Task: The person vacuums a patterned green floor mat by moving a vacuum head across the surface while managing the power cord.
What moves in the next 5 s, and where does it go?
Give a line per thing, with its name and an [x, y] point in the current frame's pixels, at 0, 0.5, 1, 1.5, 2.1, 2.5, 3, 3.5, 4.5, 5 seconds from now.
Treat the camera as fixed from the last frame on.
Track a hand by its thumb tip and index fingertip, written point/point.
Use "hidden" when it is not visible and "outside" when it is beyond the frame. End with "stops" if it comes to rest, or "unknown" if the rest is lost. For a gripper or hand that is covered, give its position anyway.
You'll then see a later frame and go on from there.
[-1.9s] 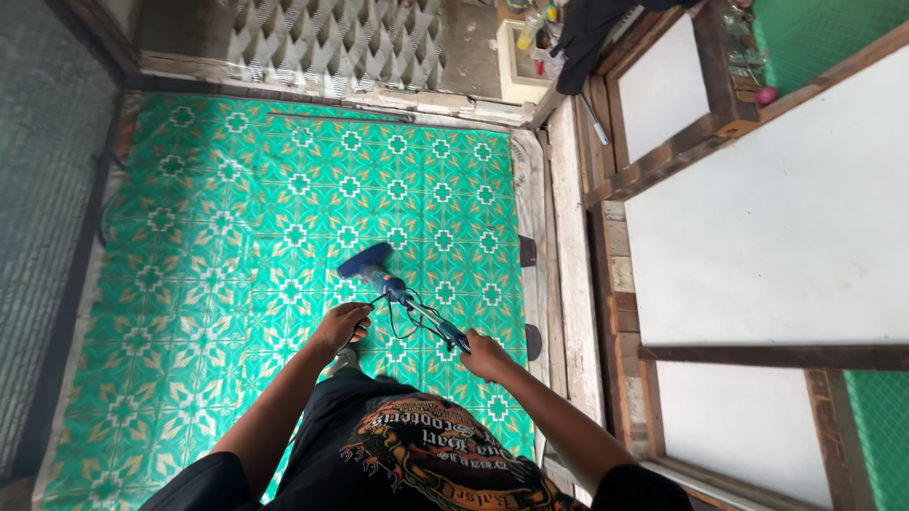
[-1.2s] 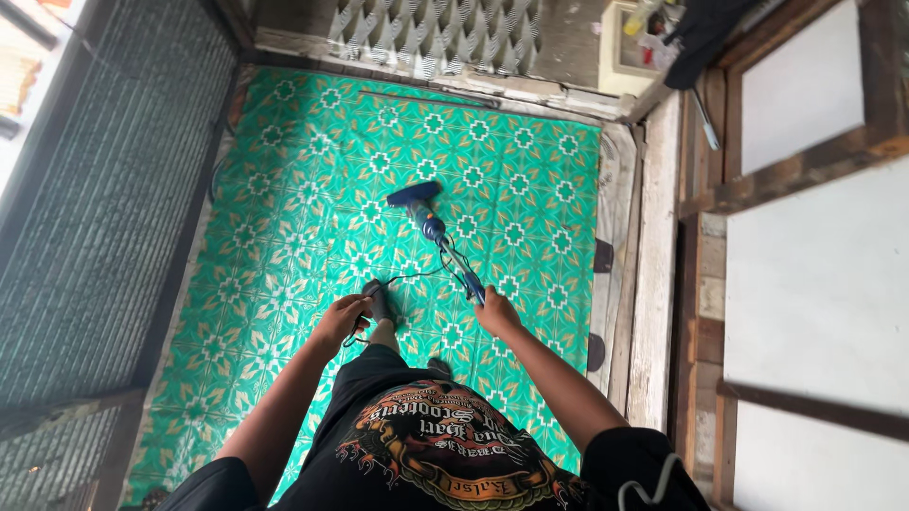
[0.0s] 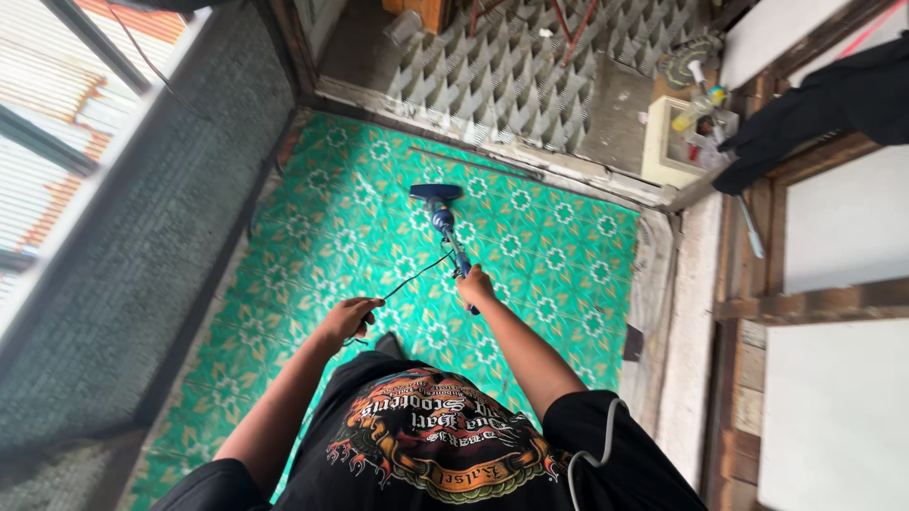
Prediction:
blue stick vacuum cleaner: [443, 220] [450, 324] [453, 477] outside outside outside [451, 370] [453, 303] outside outside
black power cord: [412, 278] [405, 386] outside outside outside outside [404, 465] [407, 394] outside outside
left hand: [374, 302]/[382, 303] [387, 405]/[391, 412] outside outside outside outside outside [376, 432]/[375, 441] outside outside
right hand: [458, 275]/[471, 274] [475, 392]/[488, 385] outside outside outside outside [454, 454]/[466, 452] [452, 369]/[467, 370] outside outside

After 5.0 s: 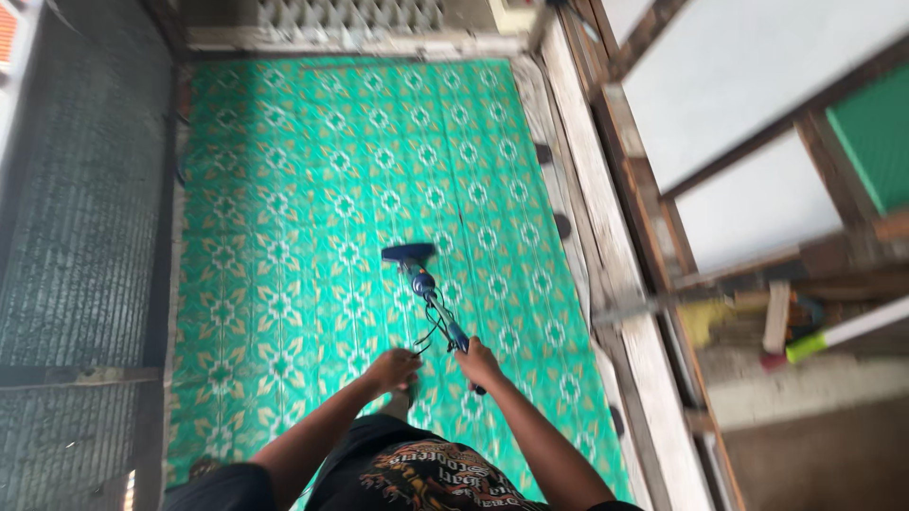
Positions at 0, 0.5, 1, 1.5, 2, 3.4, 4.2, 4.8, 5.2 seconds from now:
blue stick vacuum cleaner: [423, 284] [401, 282] [397, 239] [406, 178] [421, 211] [432, 215] [409, 188] [399, 97] [397, 44]
black power cord: [426, 338] [436, 331] [406, 304] [411, 260] [404, 311] [442, 262] [427, 244] [380, 146] [384, 92]
left hand: [420, 360]/[420, 361] [438, 379]/[438, 377] [410, 343]/[410, 355] [410, 269]/[407, 265] [432, 288]/[453, 256] [449, 305]/[462, 295] [426, 248]/[438, 249] [370, 147]/[382, 149] [366, 107]/[373, 109]
right hand: [456, 349]/[468, 349] [444, 348]/[450, 365] [414, 313]/[423, 328] [420, 238]/[430, 254] [435, 281]/[444, 296] [451, 288]/[460, 306] [439, 244]/[441, 271] [420, 147]/[429, 138] [411, 77]/[419, 74]

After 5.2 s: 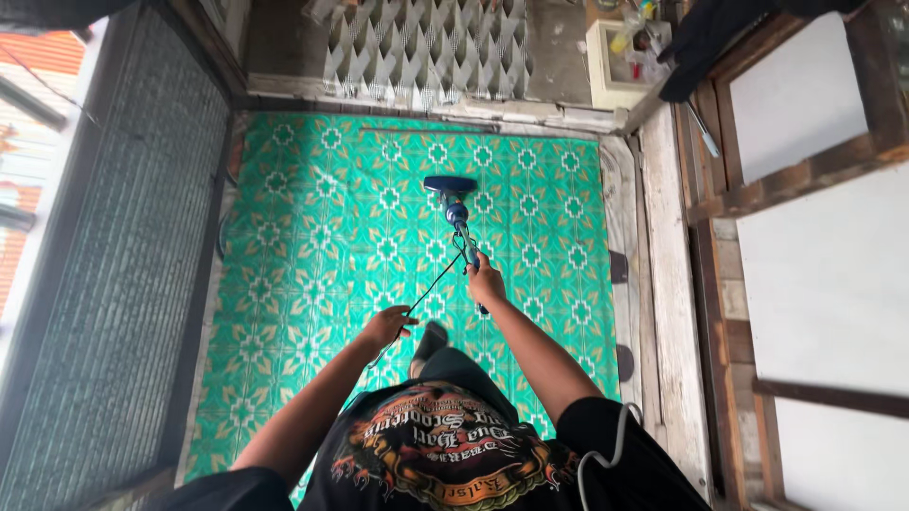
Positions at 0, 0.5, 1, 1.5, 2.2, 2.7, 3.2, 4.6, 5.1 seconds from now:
blue stick vacuum cleaner: [456, 214] [457, 221] [461, 360] outside outside outside outside [449, 225] [450, 315]
black power cord: [432, 285] [427, 293] [413, 434] outside outside outside outside [419, 299] [415, 384]
left hand: [407, 311]/[416, 303] [393, 317]/[401, 316] [377, 450]/[390, 452] outside outside outside outside [381, 337]/[390, 330] [374, 411]/[384, 401]
right hand: [468, 262]/[479, 250] [467, 278]/[481, 264] [466, 443]/[488, 406] outside outside outside outside [470, 294]/[477, 266] [478, 400]/[481, 361]

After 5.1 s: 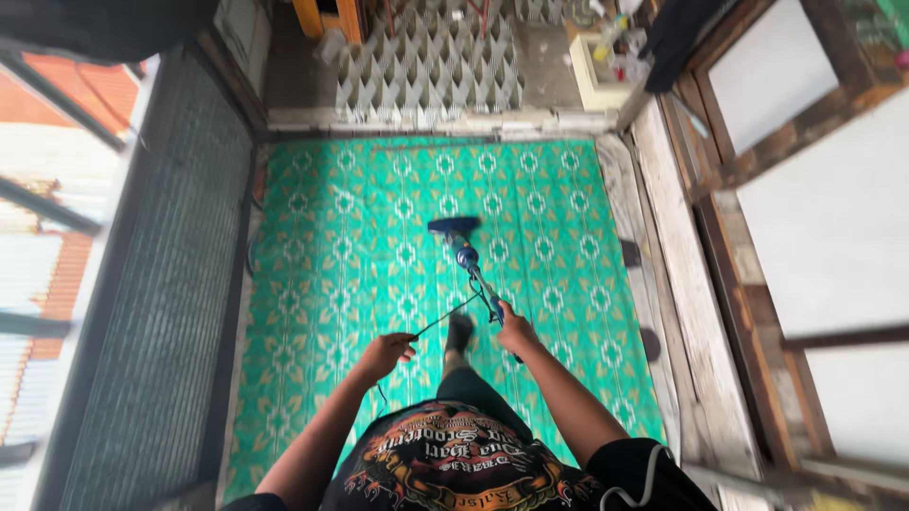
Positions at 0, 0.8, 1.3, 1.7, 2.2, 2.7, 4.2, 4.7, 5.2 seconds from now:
blue stick vacuum cleaner: [467, 257] [482, 457] outside [513, 485] [497, 392] [499, 273] [483, 305] [491, 387] [518, 460]
black power cord: [442, 318] outside outside outside [478, 443] [478, 330] [465, 360] [473, 449] outside
left hand: [407, 343]/[415, 337] outside outside outside [453, 445]/[446, 459] [457, 350]/[456, 353] [436, 377]/[439, 379] [446, 448]/[446, 455] [489, 509]/outside
right hand: [502, 331]/[500, 297] outside outside outside [542, 495]/[542, 453] [536, 342]/[536, 311] [513, 383]/[521, 353] [517, 489]/[525, 451] outside

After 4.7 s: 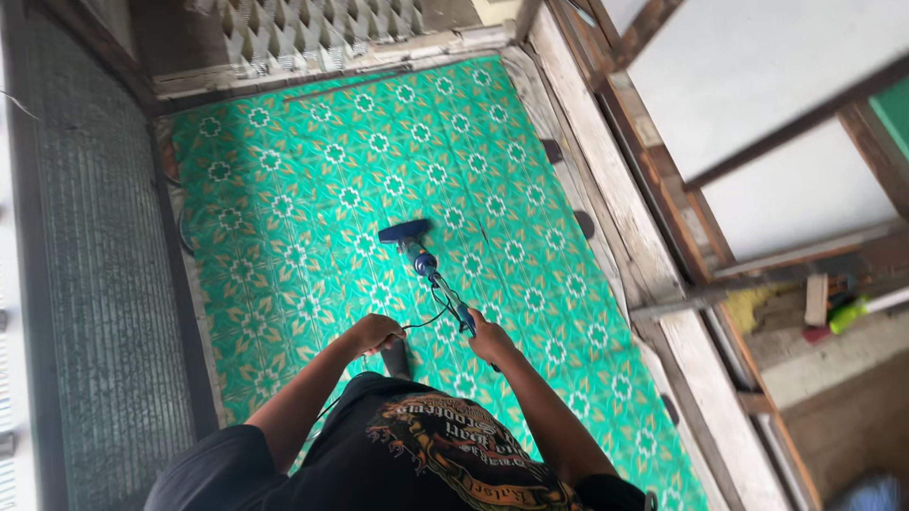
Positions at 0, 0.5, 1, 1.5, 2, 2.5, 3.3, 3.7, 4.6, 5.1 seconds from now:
blue stick vacuum cleaner: [425, 264] [466, 315] [478, 314] [447, 253] [425, 214] [435, 235] [408, 211] [380, 147] [331, 36] [338, 43]
black power cord: [425, 322] [472, 364] [471, 358] [440, 295] [422, 257] [433, 284] [404, 260] [365, 207] [340, 107] [344, 98]
left hand: [398, 330]/[402, 337] [455, 366]/[454, 376] [448, 350]/[451, 361] [413, 298]/[416, 308] [401, 254]/[404, 263] [416, 289]/[415, 300] [388, 272]/[385, 285] [351, 232]/[349, 235] [336, 138]/[330, 143] [328, 126]/[330, 135]
right hand: [475, 341]/[474, 309] [520, 416]/[518, 376] [517, 403]/[516, 367] [490, 304]/[488, 277] [473, 290]/[472, 261] [480, 324]/[482, 293] [455, 295]/[456, 264] [424, 217]/[426, 191] [382, 92]/[380, 70] [381, 71]/[378, 55]

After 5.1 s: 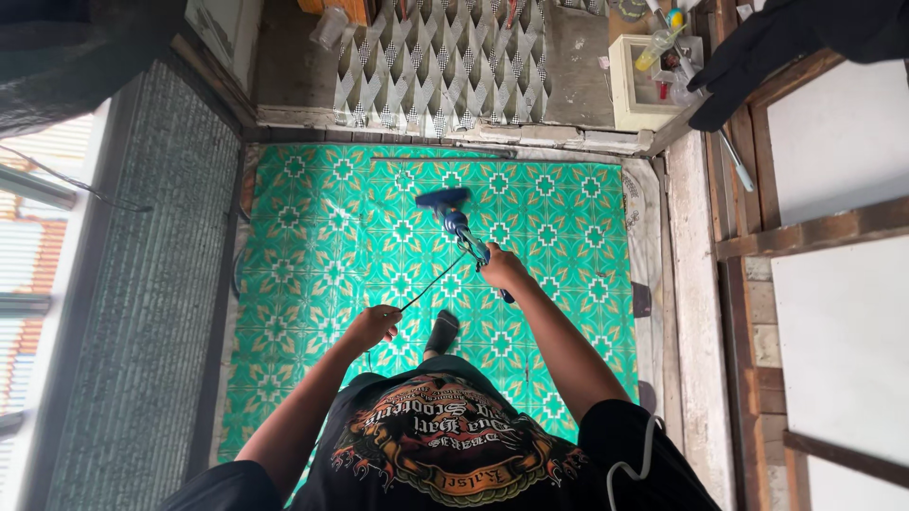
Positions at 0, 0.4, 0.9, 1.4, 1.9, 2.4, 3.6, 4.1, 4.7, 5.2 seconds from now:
blue stick vacuum cleaner: [454, 221] [462, 283] [446, 385] outside outside [465, 410] [458, 190] [467, 245] [457, 397] [488, 489]
black power cord: [430, 285] [423, 329] [391, 458] outside outside [436, 472] [438, 244] [438, 287] [419, 459] outside
left hand: [398, 315]/[399, 315] [385, 340]/[392, 341] [354, 489]/[360, 479] outside outside [401, 488]/[405, 487] [408, 264]/[413, 267] [398, 292]/[407, 300] [374, 471]/[385, 472] outside
right hand: [484, 270]/[491, 246] [494, 345]/[502, 314] [446, 460]/[465, 428] outside outside [486, 509]/[499, 467] [487, 248]/[493, 220] [503, 284]/[504, 263] [481, 463]/[494, 428] outside

